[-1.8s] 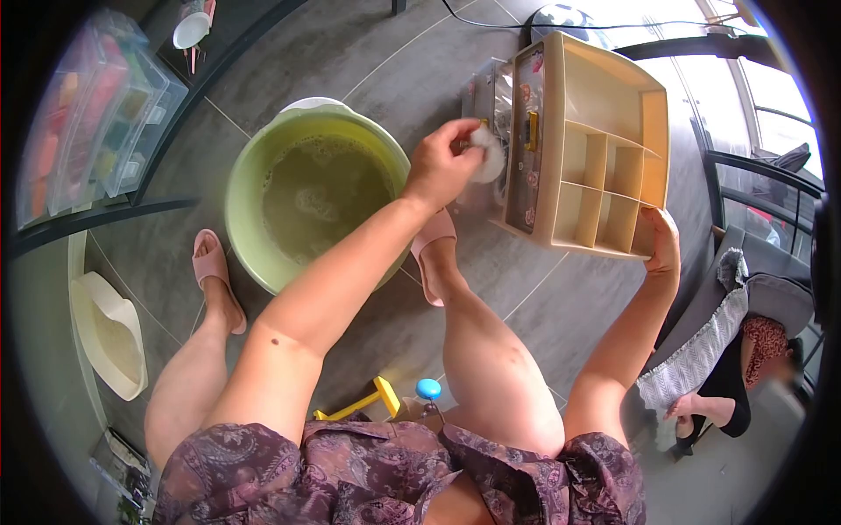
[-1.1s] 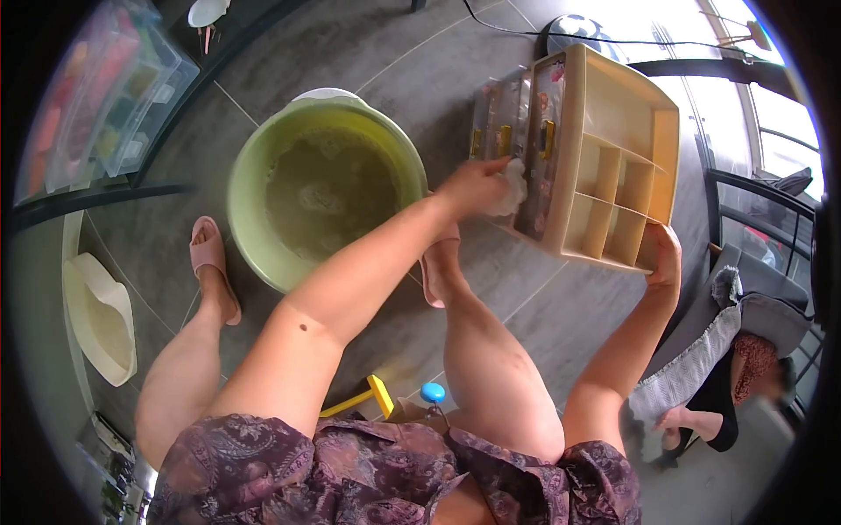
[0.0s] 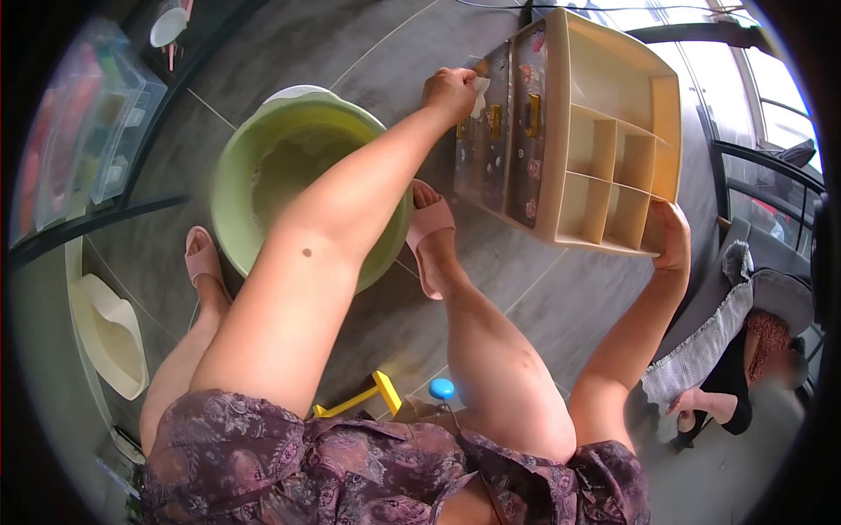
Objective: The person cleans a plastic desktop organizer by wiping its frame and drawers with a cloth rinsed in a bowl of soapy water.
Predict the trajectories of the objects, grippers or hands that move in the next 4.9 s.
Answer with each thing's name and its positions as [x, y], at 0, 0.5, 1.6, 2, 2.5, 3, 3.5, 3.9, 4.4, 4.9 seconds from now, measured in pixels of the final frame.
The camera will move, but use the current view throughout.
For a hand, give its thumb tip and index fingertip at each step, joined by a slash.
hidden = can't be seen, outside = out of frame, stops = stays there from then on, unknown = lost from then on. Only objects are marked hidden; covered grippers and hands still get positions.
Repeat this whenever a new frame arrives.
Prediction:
white cloth: [478, 97] [465, 148] [460, 183] [444, 190] [440, 165] [473, 201] [475, 198] [464, 195] [491, 217] [505, 236]
beige plastic desktop organizer: [583, 134] [581, 135] [597, 146] [608, 150] [615, 149] [626, 189] [626, 187] [621, 187] [613, 215] [613, 215]
clear plastic drawer with gold handle: [469, 135] [473, 121] [487, 135] [491, 138] [489, 127] [512, 162] [507, 155] [499, 157] [511, 154] [507, 187]
left hand: [468, 86]/[467, 71] [470, 167]/[468, 152] [470, 159]/[447, 161] [451, 163]/[432, 165] [448, 138]/[424, 136] [477, 174]/[465, 167] [478, 168]/[465, 156] [475, 172]/[457, 157] [466, 184]/[470, 188] [478, 188]/[459, 161]
right hand: [660, 203]/[651, 190] [659, 203]/[650, 189] [678, 199]/[672, 183] [681, 205]/[677, 185] [687, 206]/[684, 188] [685, 241]/[684, 225] [683, 237]/[682, 223] [682, 234]/[682, 222] [525, 255]/[535, 226] [513, 237]/[514, 230]

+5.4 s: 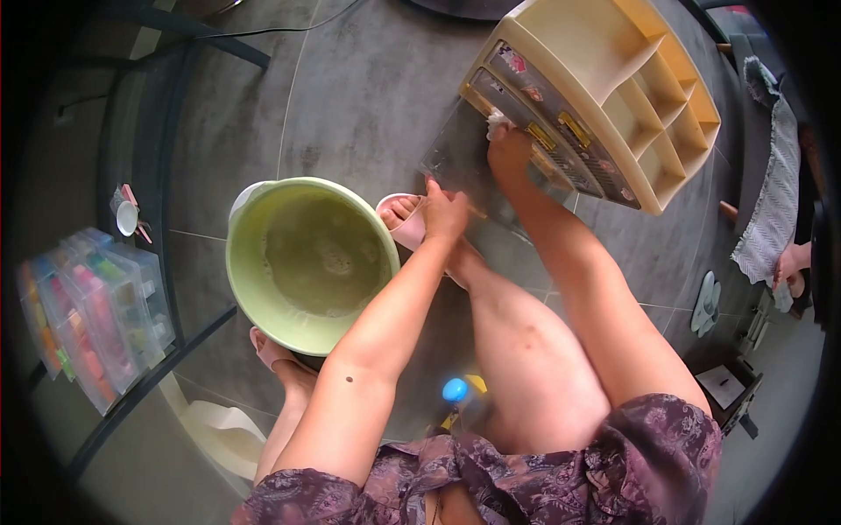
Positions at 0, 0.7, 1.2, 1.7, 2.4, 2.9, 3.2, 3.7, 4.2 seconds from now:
white cloth: [497, 123] [436, 170] [451, 161] [434, 170] [495, 183] [514, 215] [465, 117] [436, 158] [430, 159]
left hand: [458, 193]/[437, 182] [462, 198]/[451, 195] [457, 198]/[448, 194] [459, 196]/[452, 191] [456, 194]/[448, 189] [461, 193]/[433, 176] [461, 192]/[421, 174] [459, 192]/[427, 172] [460, 187]/[440, 171]
right hand: [499, 127]/[500, 130] [447, 169]/[437, 165] [459, 168]/[455, 165] [446, 175]/[435, 171] [506, 182]/[497, 178] [513, 208]/[503, 202] [472, 133]/[472, 125] [442, 163]/[437, 155] [440, 170]/[428, 165]

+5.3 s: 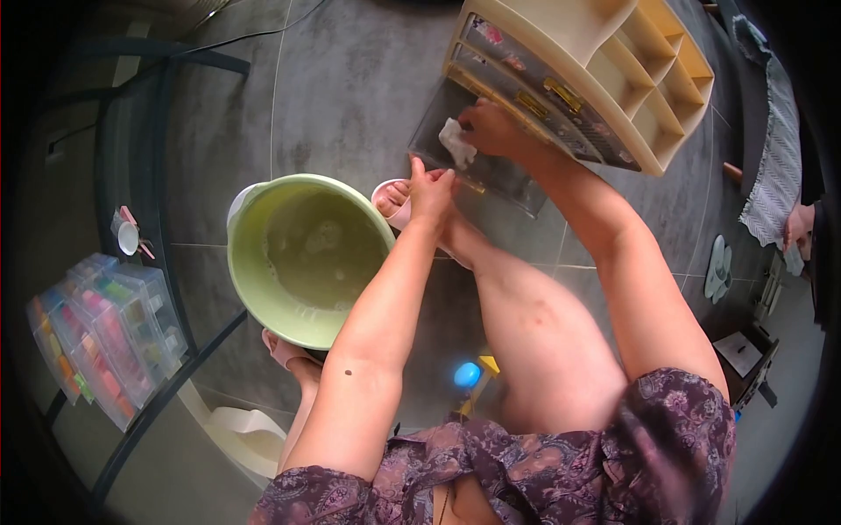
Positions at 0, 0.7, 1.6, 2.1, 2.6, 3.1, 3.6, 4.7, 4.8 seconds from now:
white cloth: [456, 142] [421, 143] [420, 144] [499, 183] [477, 147] [449, 93] [530, 141] [425, 137] [452, 151]
right hand: [462, 131]/[462, 124] [437, 149]/[422, 142] [435, 150]/[416, 147] [513, 190]/[495, 190] [494, 159]/[481, 151] [456, 111]/[449, 94] [529, 156]/[531, 149] [445, 152]/[430, 146] [472, 166]/[456, 162]

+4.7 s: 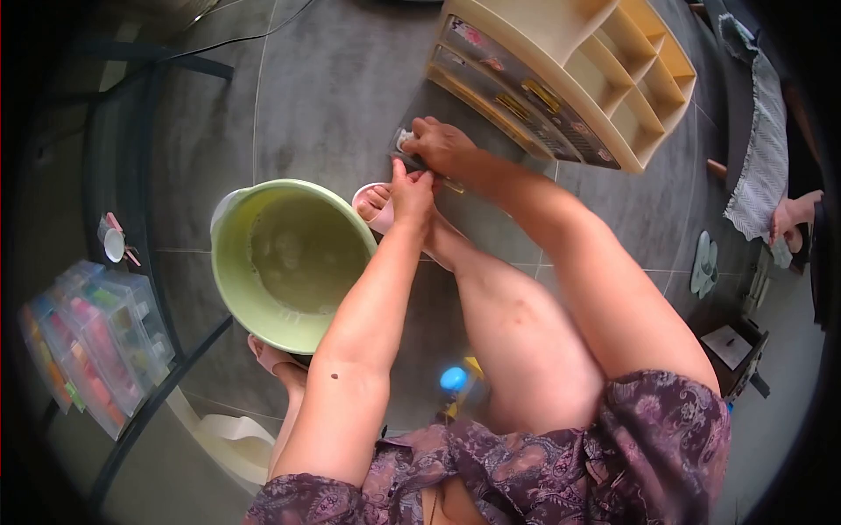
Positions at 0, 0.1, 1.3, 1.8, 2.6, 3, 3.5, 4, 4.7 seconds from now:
white cloth: [405, 140] [432, 154] [499, 146] [479, 177] [471, 175] [472, 177] [483, 192] [366, 248] [337, 259]
left hand: [432, 170]/[395, 157] [433, 171]/[396, 157] [441, 171]/[418, 166] [439, 166]/[418, 159] [467, 182]/[463, 185] [468, 180]/[464, 184] [459, 188]/[457, 185] [342, 250]/[346, 238] [326, 275]/[324, 272]
right hand: [425, 155]/[410, 149] [451, 168]/[436, 165] [512, 156]/[514, 150] [489, 192]/[490, 182] [479, 191]/[476, 177] [481, 190]/[480, 182] [499, 191]/[482, 186] [387, 236]/[386, 239] [395, 240]/[395, 241]

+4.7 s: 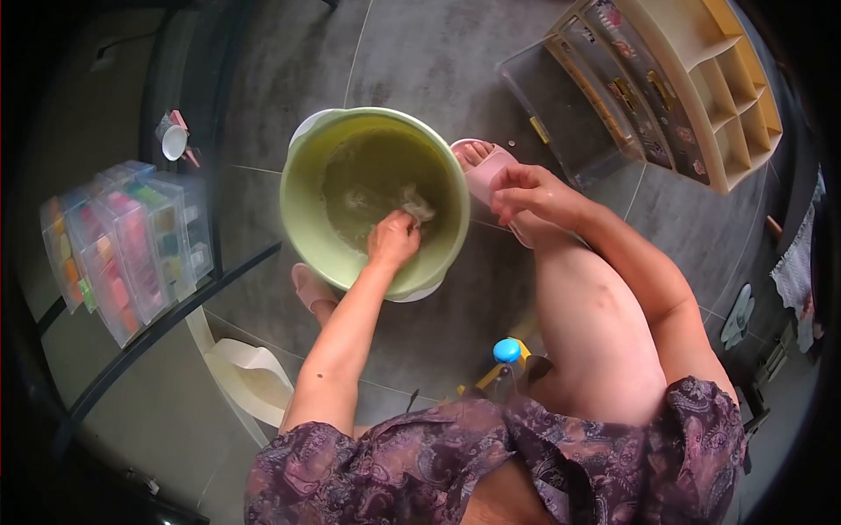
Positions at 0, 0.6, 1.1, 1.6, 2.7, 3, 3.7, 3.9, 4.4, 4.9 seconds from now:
white cloth: [415, 206] [411, 225] [419, 224] [359, 239] [363, 239] [353, 247] [338, 236] [347, 224] [357, 206] [365, 218]
left hand: [401, 219]/[399, 216] [386, 224]/[383, 225] [409, 230]/[407, 223] [354, 214]/[373, 204] [350, 215]/[364, 207] [333, 212]/[347, 225] [342, 225]/[344, 219] [347, 230]/[341, 204] [341, 221]/[339, 217] [352, 224]/[348, 206]
right hand: [499, 195]/[496, 197] [485, 194]/[481, 194] [458, 205]/[455, 202] [368, 256]/[373, 246] [363, 211]/[371, 197] [370, 216]/[378, 210] [377, 236]/[372, 205] [369, 233]/[367, 214] [380, 190]/[379, 189] [385, 219]/[378, 211]

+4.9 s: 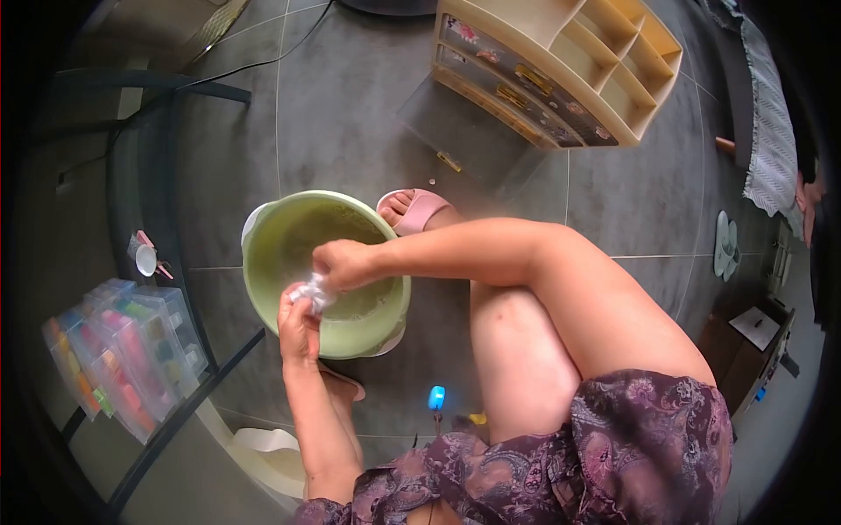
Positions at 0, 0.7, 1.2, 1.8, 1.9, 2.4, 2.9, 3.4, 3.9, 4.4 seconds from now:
white cloth: [313, 291] [285, 305] [305, 311] [245, 416] [238, 412] [227, 422] [208, 461] [203, 463] [204, 483] [225, 456]
left hand: [304, 300]/[298, 285] [269, 305]/[265, 291] [291, 318]/[285, 304] [240, 422]/[230, 403] [236, 422]/[223, 401] [248, 449]/[229, 430] [219, 484]/[220, 460] [225, 477]/[224, 470] [206, 499]/[195, 482] [223, 466]/[208, 442]
right hand: [328, 288]/[323, 282] [354, 218]/[348, 211] [430, 180]/[429, 178] [376, 225]/[376, 216] [352, 265]/[347, 259] [224, 406]/[241, 393] [179, 448]/[185, 438] [120, 423]/[135, 418] [125, 444]/[130, 416] [185, 451]/[180, 434]

